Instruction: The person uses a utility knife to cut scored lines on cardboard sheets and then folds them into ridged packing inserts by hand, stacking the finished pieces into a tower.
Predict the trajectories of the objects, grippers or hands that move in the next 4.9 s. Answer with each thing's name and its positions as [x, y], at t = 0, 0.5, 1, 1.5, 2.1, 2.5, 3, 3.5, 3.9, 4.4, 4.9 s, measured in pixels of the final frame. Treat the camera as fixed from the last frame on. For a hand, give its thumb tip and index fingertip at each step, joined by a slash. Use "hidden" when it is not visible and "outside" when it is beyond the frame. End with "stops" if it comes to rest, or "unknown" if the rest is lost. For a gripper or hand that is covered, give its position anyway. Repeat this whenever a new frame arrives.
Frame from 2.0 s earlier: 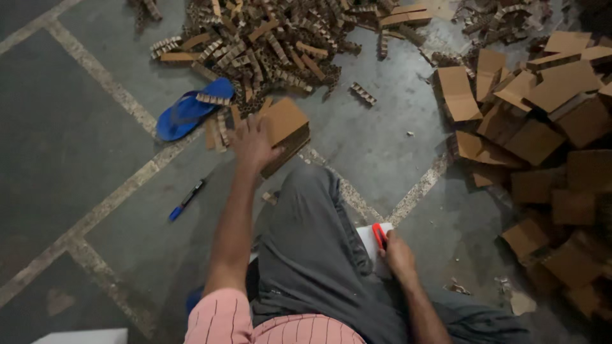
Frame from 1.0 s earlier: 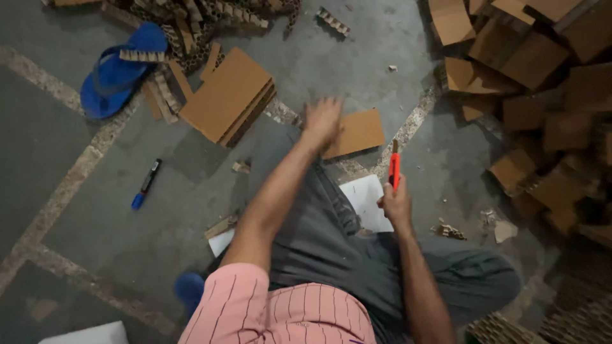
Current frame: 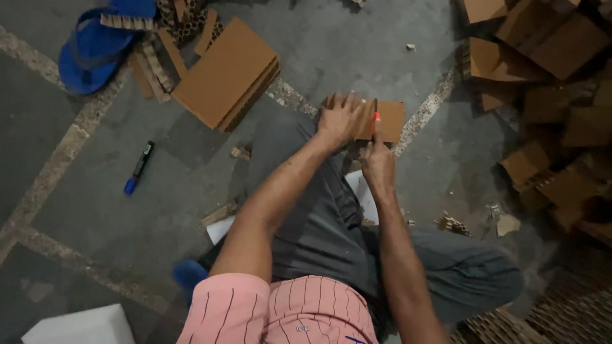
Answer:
orange utility knife: [376, 125] [374, 115] [369, 175] [386, 215] stops
brown honeycomb cardboard sheet: [366, 120] [367, 118] [365, 116] [400, 148] [404, 168] [405, 169] [410, 169] [395, 173] [403, 168] [394, 172] [400, 164]
left hand: [354, 129]/[362, 100] [356, 121]/[362, 102] [354, 135]/[362, 99] [385, 161]/[384, 137] [386, 184]/[391, 157] [383, 186]/[389, 165] [383, 179]/[391, 159] [390, 175]/[394, 156] [389, 176]/[389, 153] [383, 180]/[385, 158] [386, 179]/[392, 150]
right hand: [368, 144]/[380, 119] [370, 133]/[378, 109] [372, 193]/[374, 166] [397, 160]/[406, 151] [418, 169]/[419, 160] [431, 169]/[422, 155] [440, 172]/[429, 154] [425, 176]/[419, 165] [410, 175]/[413, 168] [415, 178]/[405, 171] [412, 170]/[407, 163]

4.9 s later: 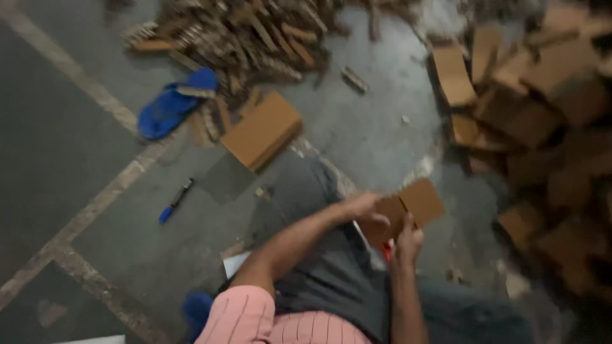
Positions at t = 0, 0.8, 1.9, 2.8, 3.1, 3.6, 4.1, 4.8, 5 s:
orange utility knife: [387, 252] [387, 252] [387, 252] [387, 252] [387, 252] [387, 252] [390, 236] [406, 207] [393, 195]
brown honeycomb cardboard sheet: [400, 211] [399, 220] [390, 209] [395, 230] [411, 215] hidden hidden hidden hidden
brown honeycomb cardboard sheet: [261, 128] [261, 128] [261, 128] [261, 128] [261, 128] [261, 128] [284, 119] [372, 174] [372, 172]
left hand: [387, 223]/[392, 200] [386, 235]/[398, 222] [387, 223]/[394, 204] [383, 225]/[394, 213] [377, 206]/[376, 205] [338, 150]/[329, 130] [283, 151]/[272, 113] [354, 182]/[359, 157] [357, 185]/[368, 163]
right hand: [410, 216]/[406, 212] [419, 210]/[410, 206] [450, 207]/[444, 209] [406, 220]/[397, 213] [442, 202]/[440, 204] [399, 232]/[408, 223] [382, 240]/[392, 233] [397, 223]/[405, 211] [384, 212]/[396, 197]

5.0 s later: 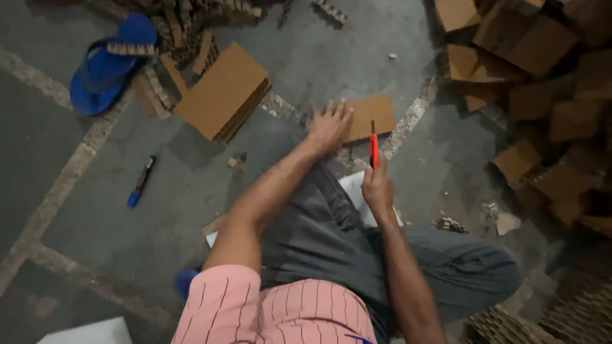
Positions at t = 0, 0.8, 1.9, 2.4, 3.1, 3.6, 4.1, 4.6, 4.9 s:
orange utility knife: [374, 153] [361, 116] [363, 146] [358, 179] [375, 201] stops
brown honeycomb cardboard sheet: [356, 119] [355, 114] [356, 110] [353, 120] [389, 164] [384, 173] [374, 175] [380, 177] [375, 157]
narrow ridged cardboard strip: hidden hidden hidden hidden hidden hidden [388, 171] [420, 170] [454, 182]
left hand: [339, 136]/[350, 109] [348, 124]/[349, 101] [344, 128]/[350, 99] [353, 123]/[348, 109] [375, 183]/[381, 156] [368, 186]/[382, 172] [373, 186]/[379, 166] [377, 184]/[386, 168] [378, 168]/[379, 147]
right hand: [368, 166]/[381, 148] [360, 138]/[368, 114] [366, 162]/[365, 140] [366, 181]/[379, 162] [417, 165]/[405, 155] [408, 162]/[394, 157] [381, 170]/[389, 169] [436, 155]/[421, 165] [439, 167]/[444, 175]

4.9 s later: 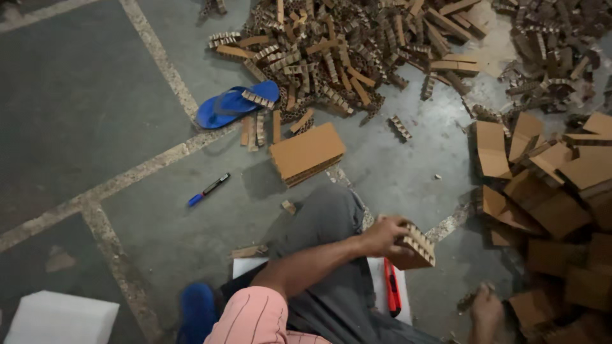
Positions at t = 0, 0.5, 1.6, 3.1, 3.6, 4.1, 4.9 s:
orange utility knife: [392, 288] [392, 288] [392, 288] [408, 230] [408, 222] [407, 220] [407, 211]
brown honeycomb cardboard sheet: [409, 246] [401, 257] hidden hidden hidden hidden hidden
brown honeycomb cardboard sheet: [307, 150] [307, 150] [314, 149] [395, 223] stops
left hand: [410, 256]/[414, 240] [405, 261]/[415, 248] [332, 171]/[318, 137] [382, 236]/[393, 210] [384, 230]/[395, 208] stops
right hand: [460, 280]/[462, 290] [459, 236]/[462, 228] [400, 282]/[414, 273] [399, 247]/[411, 230] [399, 239]/[409, 222] [400, 238]/[406, 225] [406, 229]/[409, 208]

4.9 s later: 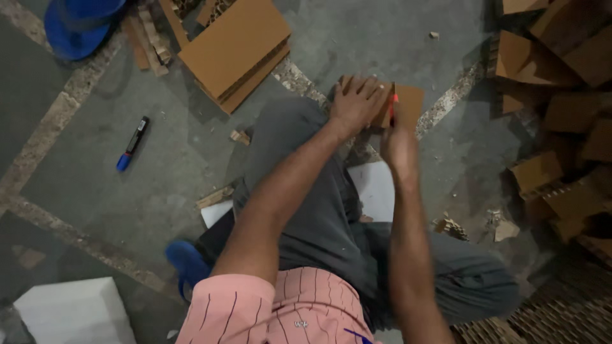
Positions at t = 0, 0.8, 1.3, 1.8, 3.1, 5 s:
orange utility knife: [394, 108] [377, 221] [398, 295] stops
brown honeycomb cardboard sheet: [382, 105] [382, 110] [413, 159] [418, 164] [410, 169] [407, 123]
left hand: [368, 112]/[381, 87] [373, 120]/[380, 79] [394, 176]/[401, 147] [408, 166]/[409, 143] [396, 193]/[414, 177] [407, 131]/[402, 102]
right hand: [394, 122]/[397, 93] [373, 185]/[384, 166] [418, 159]/[430, 148] [447, 175]/[452, 157] [441, 161]/[434, 148] [509, 137]/[517, 135]

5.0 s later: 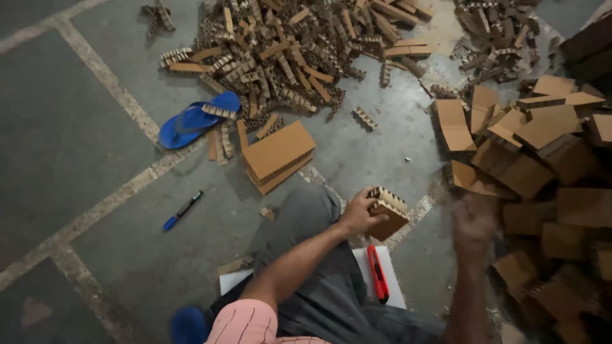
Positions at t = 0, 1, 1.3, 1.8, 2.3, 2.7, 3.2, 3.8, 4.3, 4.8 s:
orange utility knife: [378, 274] [378, 274] [378, 274] [382, 259] [414, 250] [403, 248] [404, 250] [415, 251] [430, 245] [442, 228]
brown honeycomb cardboard sheet: [385, 214] [594, 169] hidden hidden hidden hidden hidden hidden hidden hidden
brown honeycomb cardboard sheet: [278, 150] [278, 150] [278, 150] [290, 137] [367, 207] [369, 208] [371, 208] stops
left hand: [386, 218]/[380, 200] [375, 198]/[374, 184] [311, 163]/[299, 141] [301, 158]/[285, 127] [357, 218]/[367, 187] [359, 215]/[364, 187] [360, 213]/[363, 187] [366, 279]/[368, 272] [380, 296]/[369, 284] [369, 290]/[365, 283]
right hand: [454, 214]/[460, 215] [477, 255]/[487, 254] [395, 263]/[404, 252] [371, 264]/[380, 255] [400, 256]/[409, 251] [392, 254]/[400, 248] [393, 253]/[402, 243] [399, 247]/[412, 238] [414, 251]/[425, 240] [441, 236]/[446, 227]

